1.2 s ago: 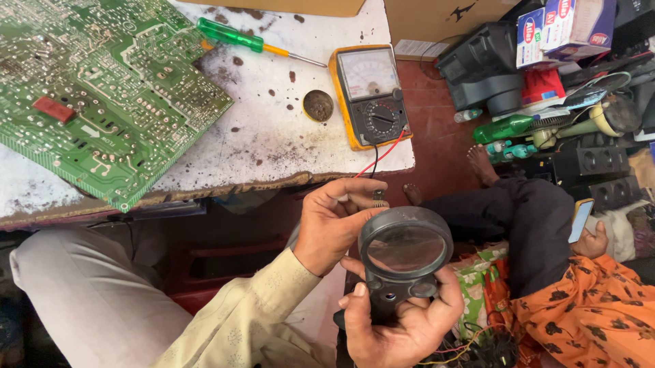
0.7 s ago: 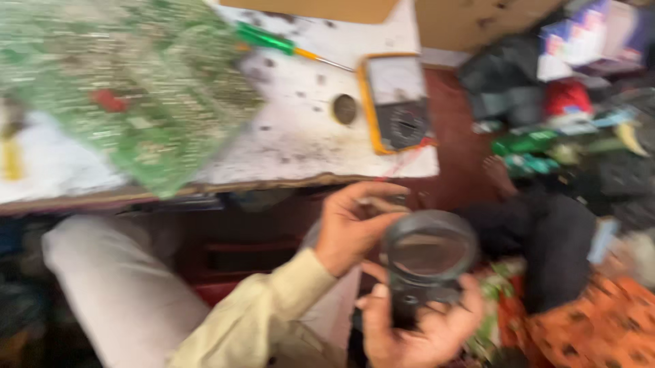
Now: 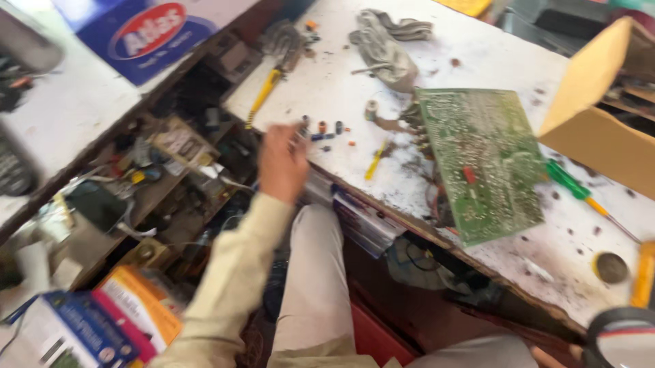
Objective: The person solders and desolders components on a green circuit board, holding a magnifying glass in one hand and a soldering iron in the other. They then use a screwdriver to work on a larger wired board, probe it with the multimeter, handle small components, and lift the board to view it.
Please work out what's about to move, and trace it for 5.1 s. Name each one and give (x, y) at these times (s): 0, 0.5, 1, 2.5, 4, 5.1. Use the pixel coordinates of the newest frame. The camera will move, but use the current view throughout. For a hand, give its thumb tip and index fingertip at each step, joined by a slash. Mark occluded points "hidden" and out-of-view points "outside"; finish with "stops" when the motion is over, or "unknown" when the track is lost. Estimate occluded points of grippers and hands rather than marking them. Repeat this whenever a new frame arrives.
black magnifying glass: (626, 342) outside (653, 356) hidden hidden hidden
green and tan wired circuit board: (481, 162) (481, 162) (481, 162) (462, 156) (568, 269) (561, 267)
small black IC chip: (304, 126) (311, 104) (313, 117) (313, 117) hidden hidden
left hand: (305, 144)/(305, 126) (305, 113)/(312, 101) (306, 109)/(310, 91) (468, 249)/(421, 171) (470, 364)/(488, 344) (465, 360)/(482, 340)
right hand: (505, 342)/(561, 332) outside (582, 360)/outside (419, 273)/(420, 264) outside outside/(617, 331)

